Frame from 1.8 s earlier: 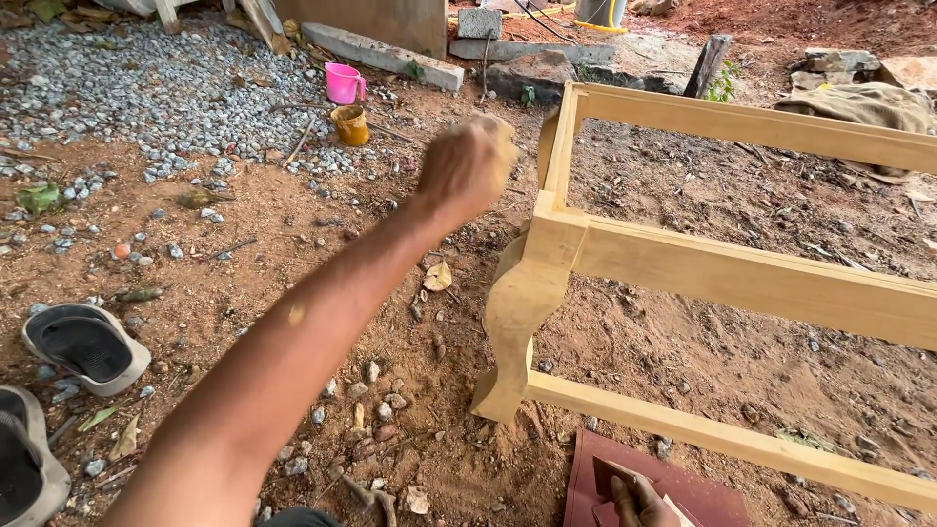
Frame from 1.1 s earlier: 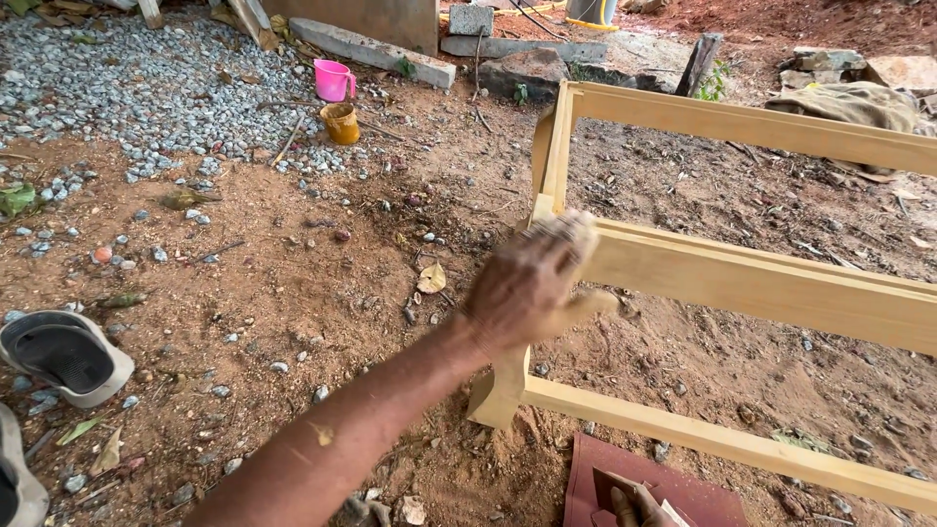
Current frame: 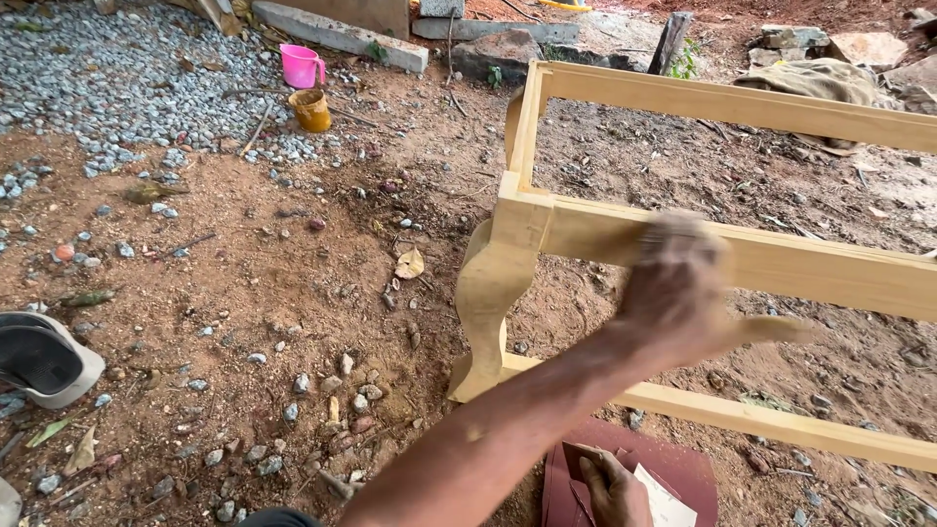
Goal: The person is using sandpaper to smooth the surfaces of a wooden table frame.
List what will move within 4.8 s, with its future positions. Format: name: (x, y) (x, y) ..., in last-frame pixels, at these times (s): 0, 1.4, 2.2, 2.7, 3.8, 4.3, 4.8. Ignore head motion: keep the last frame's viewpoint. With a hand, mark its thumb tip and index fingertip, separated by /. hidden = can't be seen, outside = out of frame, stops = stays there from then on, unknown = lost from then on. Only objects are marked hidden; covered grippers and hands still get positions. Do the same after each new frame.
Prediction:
small folded piece of red-brown sandpaper: (580, 461) hidden (586, 457) (596, 461) (612, 482) stops
left hand: (789, 348)/(712, 237) outside (569, 260)/(532, 194) (573, 251)/(545, 187) (508, 348)/(500, 343) (505, 339)/(495, 328) (505, 338)/(498, 331)
right hand: (588, 466)/(587, 454) (596, 513)/(589, 511) (594, 459)/(591, 450) (603, 461)/(600, 448) (645, 351)/(631, 335) (579, 354)/(567, 340) (611, 350)/(602, 325)

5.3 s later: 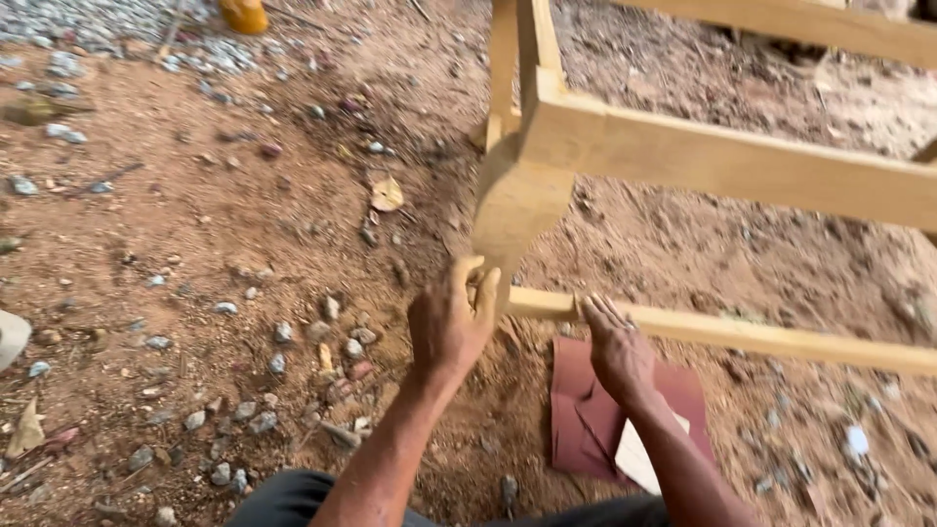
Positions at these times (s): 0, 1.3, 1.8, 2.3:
left hand: (489, 274)/(476, 269) (525, 181)/(519, 138) (452, 203)/(451, 165) (565, 202)/(507, 124)

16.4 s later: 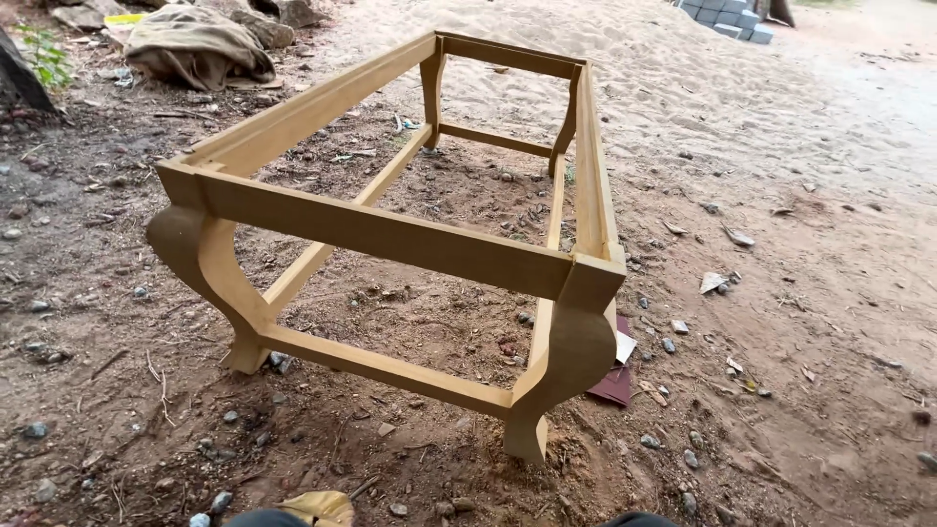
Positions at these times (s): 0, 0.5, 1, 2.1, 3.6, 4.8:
small folded piece of red-brown sandpaper: hidden hidden hidden (508, 377) (594, 289) (588, 289)

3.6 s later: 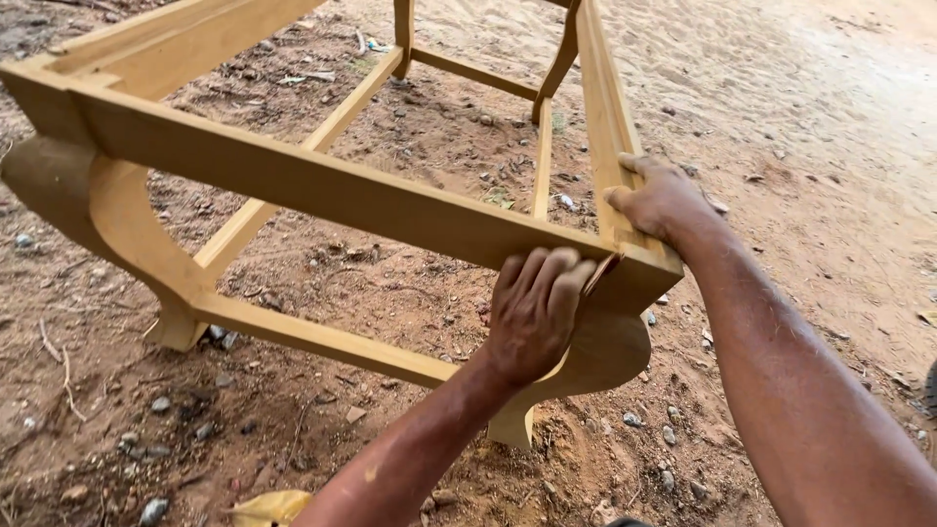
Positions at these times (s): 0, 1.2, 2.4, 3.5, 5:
small folded piece of red-brown sandpaper: (599, 274) (588, 272) (616, 235) (605, 240) (613, 256)
left hand: (582, 281)/(582, 266) (589, 263)/(584, 267) (593, 242)/(593, 243) (596, 247)/(588, 254) (593, 261)/(595, 262)
right hand: (608, 195)/(630, 160) (606, 182)/(621, 155) (608, 181)/(621, 157) (605, 173)/(620, 152) (621, 194)/(667, 153)

